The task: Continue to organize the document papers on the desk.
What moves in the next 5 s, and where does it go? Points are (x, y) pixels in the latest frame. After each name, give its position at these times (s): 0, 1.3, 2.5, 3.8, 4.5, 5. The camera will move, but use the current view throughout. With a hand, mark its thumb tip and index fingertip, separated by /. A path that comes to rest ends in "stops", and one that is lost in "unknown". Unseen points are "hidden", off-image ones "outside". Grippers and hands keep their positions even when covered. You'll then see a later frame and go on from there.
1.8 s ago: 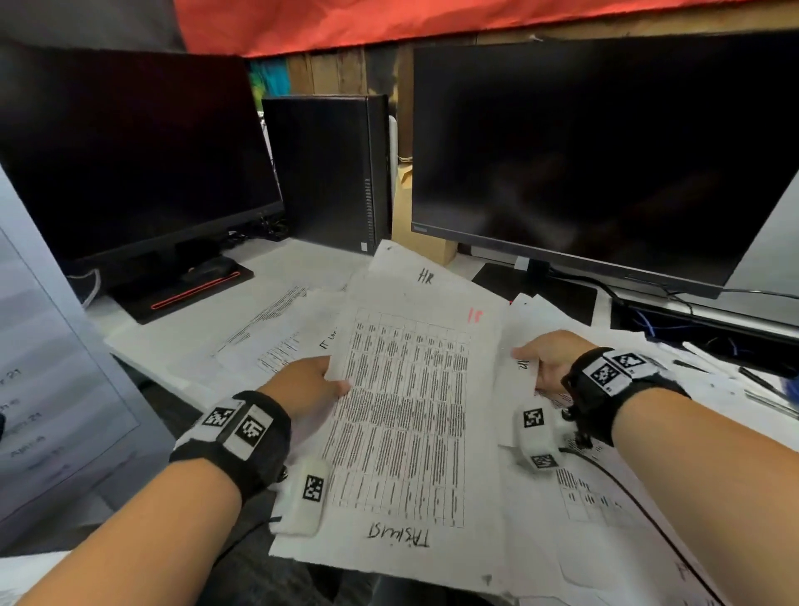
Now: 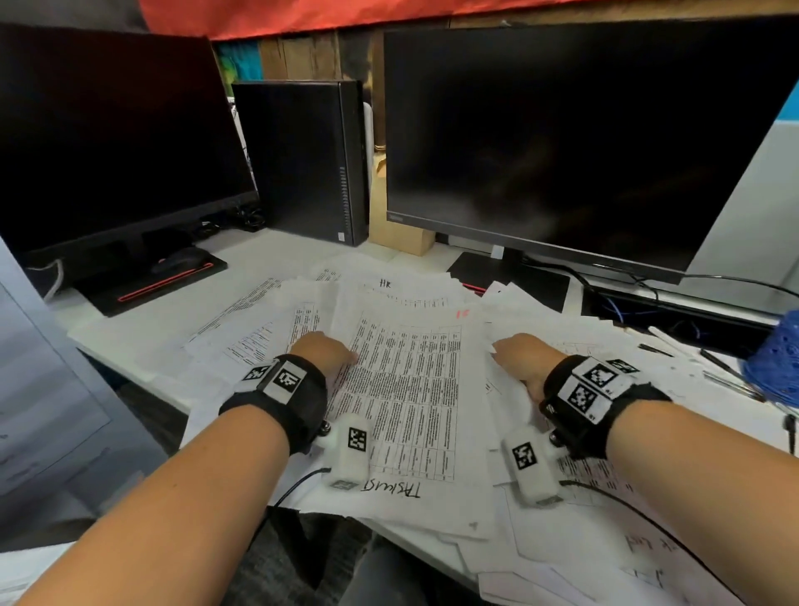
paper stack labelled Task list: (402, 397) (412, 379) (403, 370) (464, 319) (482, 213) (498, 254)
left hand: (353, 338)/(334, 342) (359, 351)/(335, 347) (362, 362)/(341, 354) (365, 323)/(359, 308) (398, 201)/(379, 176) (413, 228)/(402, 201)
right hand: (494, 352)/(493, 358) (615, 403)/(647, 402) (776, 164)/(763, 176) (538, 329)/(535, 331) (574, 223)/(581, 205) (603, 127)/outside

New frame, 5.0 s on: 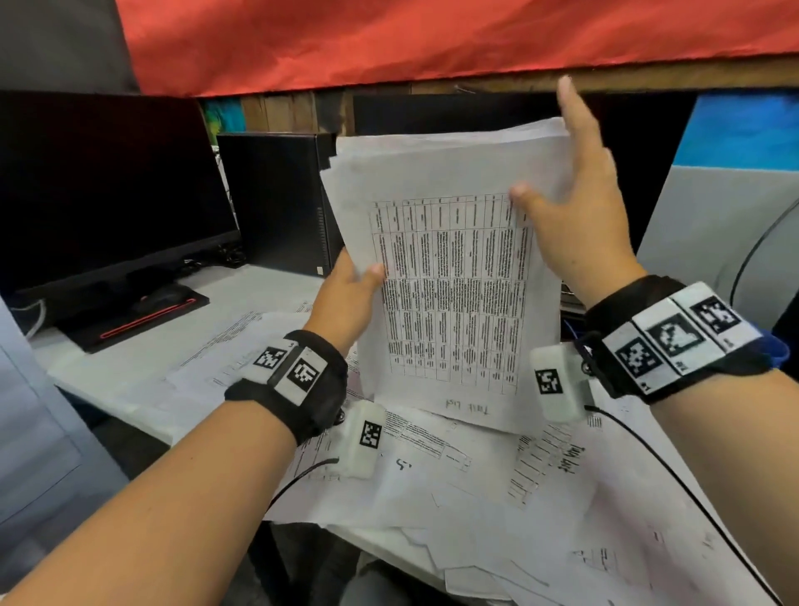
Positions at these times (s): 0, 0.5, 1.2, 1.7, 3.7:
left hand: (378, 262)/(369, 239) (390, 273)/(386, 255) (398, 287)/(370, 271) (387, 302)/(388, 300) unknown
right hand: (520, 180)/(570, 81) (548, 245)/(555, 218) (570, 161)/(609, 100) (535, 166)/(542, 133) unknown

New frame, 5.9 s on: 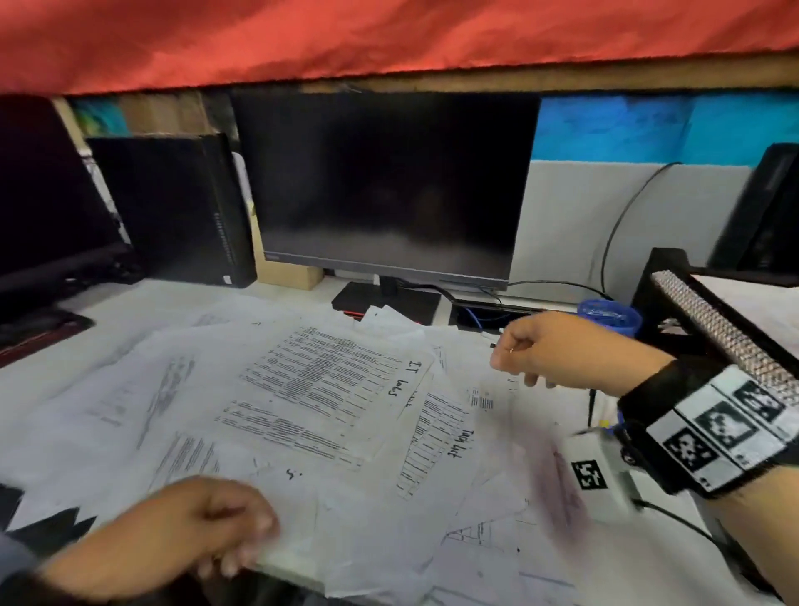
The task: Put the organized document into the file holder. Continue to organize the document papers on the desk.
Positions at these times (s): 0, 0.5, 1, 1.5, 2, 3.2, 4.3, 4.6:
paper stack labelled IT Logs: (325, 375) (325, 375) (309, 383) (338, 338) (360, 375) (339, 389) (332, 388) (339, 375)

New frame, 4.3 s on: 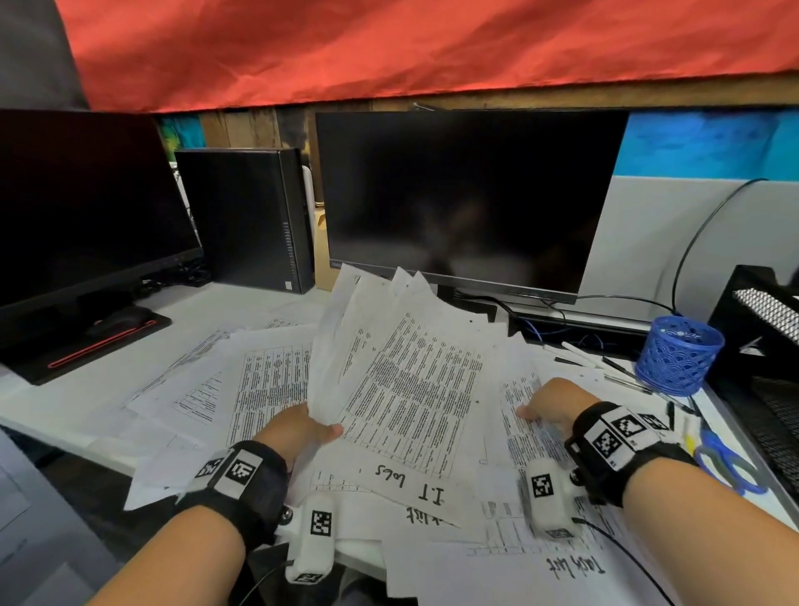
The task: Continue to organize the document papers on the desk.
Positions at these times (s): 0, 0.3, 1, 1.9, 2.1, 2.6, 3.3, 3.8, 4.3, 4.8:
paper stack labelled IT Logs: (406, 394) (414, 381) (477, 317) (453, 429) (460, 399) (492, 314) (502, 286) (505, 313) (501, 320) (487, 323)
left hand: (344, 429)/(324, 420) (336, 415)/(319, 409) (392, 378)/(390, 353) (376, 427)/(361, 397) (377, 407)/(377, 378) (425, 353)/(406, 317) (429, 250)/(423, 233) (435, 303)/(418, 280) (418, 308)/(416, 295) (405, 315)/(407, 302)
right hand: (522, 389)/(545, 396) (549, 370)/(555, 365) (597, 283)/(551, 285) (519, 413)/(526, 411) (523, 388)/(522, 396) (545, 331)/(534, 299) (560, 262)/(567, 247) (615, 161)/(630, 127) (608, 162)/(648, 100) (594, 263)/(612, 238)

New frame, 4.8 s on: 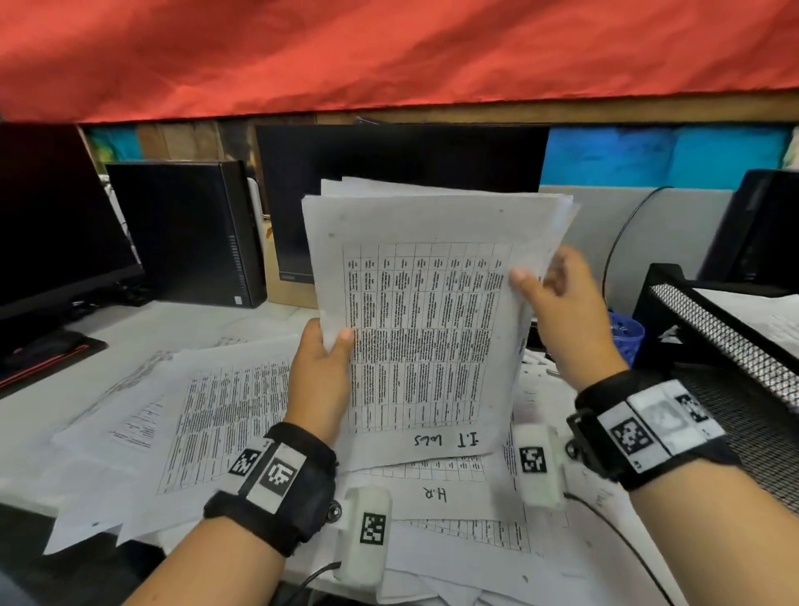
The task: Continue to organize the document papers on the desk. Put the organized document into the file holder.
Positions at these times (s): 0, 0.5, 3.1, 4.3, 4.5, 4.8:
paper stack labelled IT Logs: (424, 327) (444, 301) hidden outside outside hidden
right hand: (516, 267)/(532, 243) (518, 333)/(516, 313) unknown

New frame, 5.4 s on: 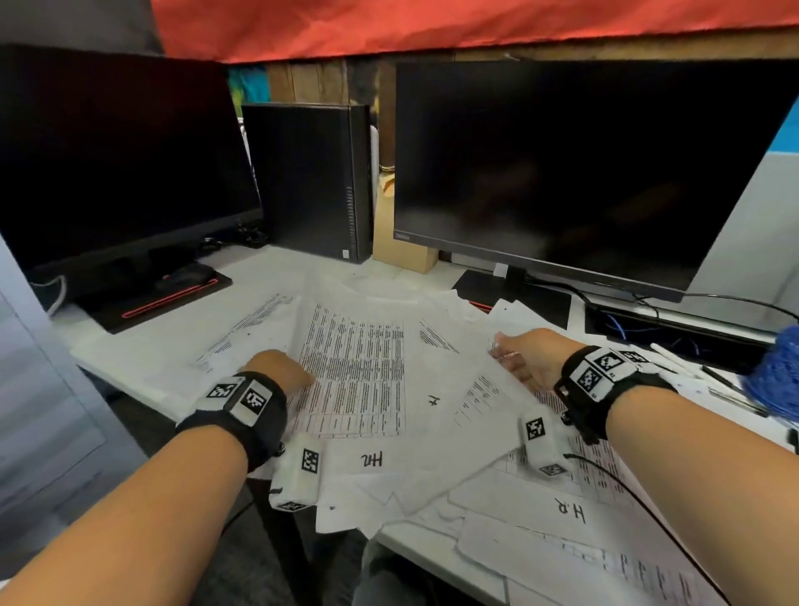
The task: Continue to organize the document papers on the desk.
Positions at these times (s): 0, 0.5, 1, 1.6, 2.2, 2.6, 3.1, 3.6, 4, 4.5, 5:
paper stack labelled HR: (356, 381) (380, 378) (415, 333) (452, 328) (554, 224) (552, 284) (564, 410) (562, 408) (563, 408) (567, 394) (552, 410)
paper sheets with bold Task List label: hidden hidden hidden hidden (355, 344) (355, 344) (355, 344) (389, 378) (377, 359) (412, 248) (468, 160)
left hand: (316, 375)/(281, 368) (320, 357)/(298, 362) (368, 343)/(351, 323) (386, 325)/(383, 312) (447, 256)/(436, 228) (455, 309)/(455, 296) (369, 383)/(345, 374) (349, 393)/(305, 372) (330, 347)/(303, 328) (335, 254)/(343, 243) (377, 163)/(379, 149)
right hand: (490, 342)/(491, 362) (478, 387)/(478, 370) (521, 377)/(516, 353) (566, 345)/(549, 332) (628, 274)/(636, 253) (611, 314)/(600, 292) (623, 417)/(624, 415) (619, 406)/(627, 423) (623, 407)/(630, 421) (631, 394)/(626, 393) (614, 409)/(610, 410)

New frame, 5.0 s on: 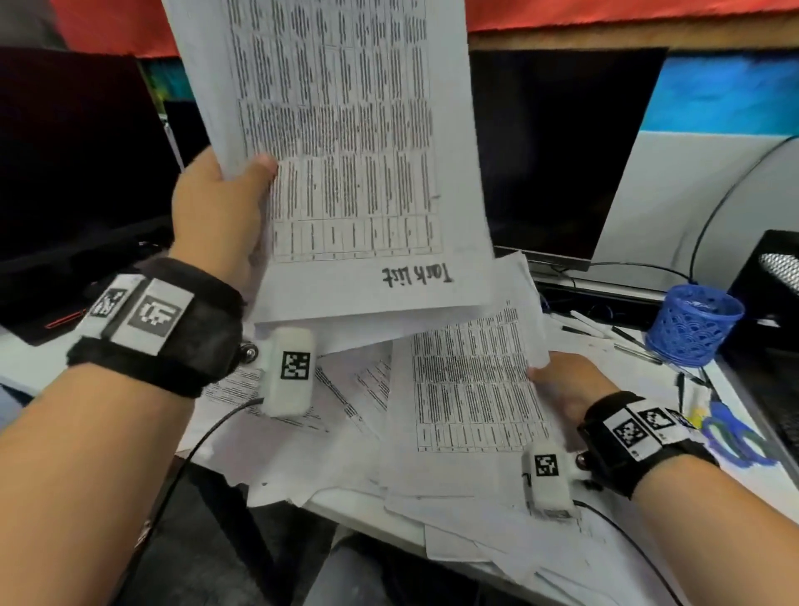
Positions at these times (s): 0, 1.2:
paper stack labelled HR: (472, 375) (520, 386)
paper sheets with bold Task List label: (343, 144) (403, 345)
left hand: (268, 150)/(272, 137) (347, 357)/(344, 349)
right hand: (530, 369)/(529, 371) (562, 387)/(580, 392)

